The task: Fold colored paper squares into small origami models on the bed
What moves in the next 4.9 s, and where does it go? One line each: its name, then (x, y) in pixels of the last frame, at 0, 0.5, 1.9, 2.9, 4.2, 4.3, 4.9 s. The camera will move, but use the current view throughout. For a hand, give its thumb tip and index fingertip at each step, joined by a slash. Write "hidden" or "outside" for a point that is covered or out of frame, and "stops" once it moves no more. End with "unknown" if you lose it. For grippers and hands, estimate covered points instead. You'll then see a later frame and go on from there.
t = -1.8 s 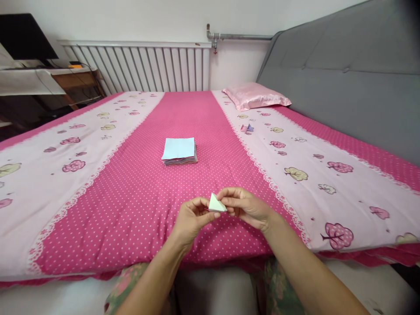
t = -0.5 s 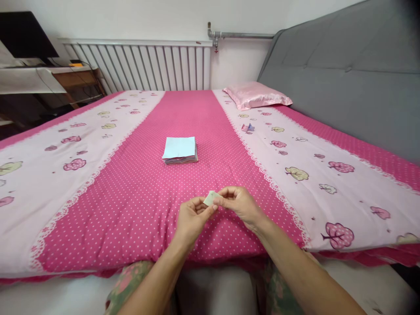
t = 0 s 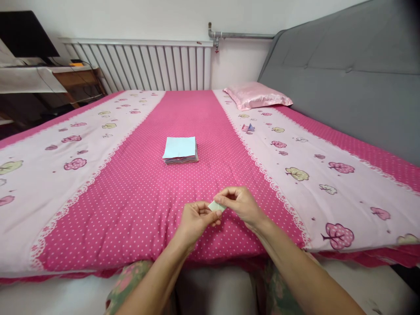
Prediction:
light green origami piece: (217, 207) (211, 201) hidden hidden (211, 200) stops
left hand: (225, 212)/(220, 214) (221, 207)/(217, 208) (210, 204)/(214, 200) (210, 204)/(212, 202) (201, 200)/(205, 198) (202, 200)/(206, 197) (204, 204)/(207, 203)
right hand: (215, 198)/(215, 201) (214, 200)/(212, 199) (215, 203)/(211, 201) (216, 201)/(212, 200) (219, 196)/(217, 194) (219, 195)/(214, 192) (220, 201)/(211, 200)

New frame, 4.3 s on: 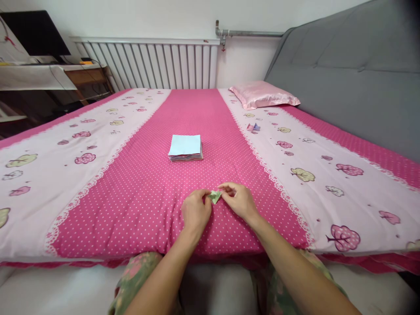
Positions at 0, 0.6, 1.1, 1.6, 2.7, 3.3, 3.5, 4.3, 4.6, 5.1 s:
light green origami piece: (215, 197) (213, 197) (213, 197) (214, 197) (220, 204) stops
left hand: (206, 197)/(210, 193) (208, 200)/(211, 200) (207, 201)/(209, 200) (212, 199)/(213, 200) (216, 203)/(217, 205) (212, 202)/(212, 206) stops
right hand: (223, 193)/(218, 189) (224, 198)/(215, 197) (225, 201)/(215, 199) (225, 202)/(215, 198) (223, 203)/(222, 205) (221, 202)/(220, 206) (221, 203)/(220, 205) (218, 203)/(219, 207) (224, 203)/(225, 207) (227, 202)/(225, 208)

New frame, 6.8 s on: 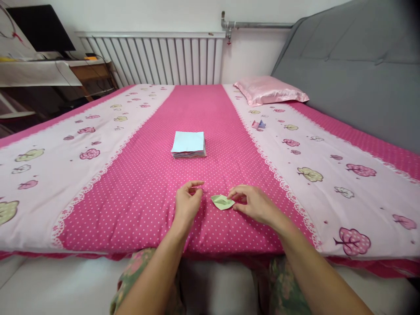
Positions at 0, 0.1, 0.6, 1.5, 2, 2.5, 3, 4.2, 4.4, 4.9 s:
light green origami piece: (222, 202) (223, 202) (222, 202) (222, 202) (223, 204) (223, 204) (223, 201) (277, 157) (288, 145) (278, 127)
left hand: (203, 190)/(203, 184) (203, 190)/(203, 184) (208, 194)/(211, 190) (217, 202)/(217, 203) (214, 201)/(216, 204) (215, 201)/(216, 206) (213, 200)/(215, 199) (251, 171)/(250, 168) (276, 168)/(274, 163) (290, 173)/(287, 168)
right hand: (233, 206)/(227, 199) (234, 206)/(228, 201) (229, 206)/(222, 197) (223, 202)/(222, 203) (230, 202)/(228, 207) (232, 201)/(228, 207) (229, 208)/(228, 201) (292, 164)/(287, 163) (300, 150)/(297, 149) (284, 129)/(282, 129)

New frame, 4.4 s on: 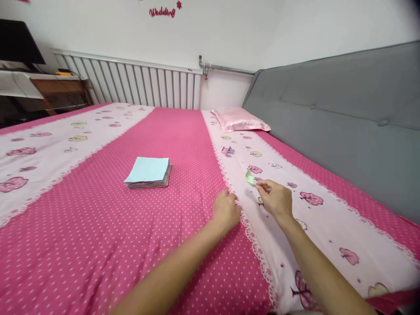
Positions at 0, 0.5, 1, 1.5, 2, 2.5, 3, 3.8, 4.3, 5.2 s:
light green origami piece: (251, 179) (245, 157) (239, 149) (237, 151) stops
left hand: (238, 205)/(237, 199) (253, 208)/(252, 202) (256, 212)/(253, 204) (256, 213)/(253, 204) (256, 214)/(253, 204) (255, 210)/(253, 202) (256, 222)/(253, 211) (161, 253)/(165, 230) (149, 189)/(151, 178) (153, 185)/(157, 180)
right hand: (258, 186)/(256, 185) (249, 160)/(248, 160) (242, 152)/(241, 152) (239, 153)/(239, 152) (238, 153)/(238, 152) (242, 162)/(250, 156) (278, 202)/(287, 198) (228, 226)/(238, 211) (191, 229)/(202, 212) (190, 227)/(201, 212)

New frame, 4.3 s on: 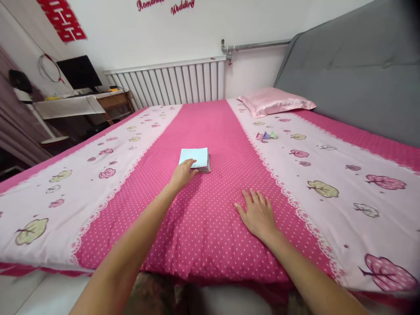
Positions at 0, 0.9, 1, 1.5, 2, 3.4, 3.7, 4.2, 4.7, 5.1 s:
light blue paper square: (194, 157) (194, 157) (195, 156) (198, 150) (214, 220) (225, 218) stops
left hand: (197, 171)/(197, 162) (199, 168)/(200, 164) (199, 168)/(200, 165) (193, 159)/(194, 161) (235, 243)/(231, 241) (227, 217)/(225, 198) (227, 217)/(225, 199) (220, 214)/(220, 198) (210, 210)/(205, 197) (203, 202)/(199, 190)
right hand: (237, 203)/(245, 191) (237, 201)/(244, 190) (237, 201)/(244, 190) (238, 201)/(245, 190) (251, 193)/(251, 187) (213, 213)/(215, 196) (215, 211)/(217, 195) (218, 213)/(223, 196) (228, 209)/(238, 194) (243, 196)/(254, 185)

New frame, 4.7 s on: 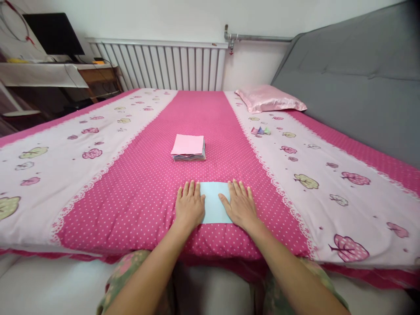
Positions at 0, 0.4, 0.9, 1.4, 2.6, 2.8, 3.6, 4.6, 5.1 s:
left hand: (203, 195)/(199, 183) (197, 187)/(193, 176) (221, 207)/(221, 189) (219, 205)/(220, 189) (199, 194)/(198, 184) (193, 194)/(198, 188) (207, 197)/(205, 186) (203, 190)/(202, 183) (212, 197)/(207, 186)
right hand: (220, 195)/(230, 182) (237, 183)/(246, 174) (210, 205)/(211, 185) (212, 201)/(215, 186) (225, 195)/(233, 182) (237, 190)/(240, 178) (236, 184)/(240, 176) (238, 196)/(239, 198) (241, 187)/(245, 194)

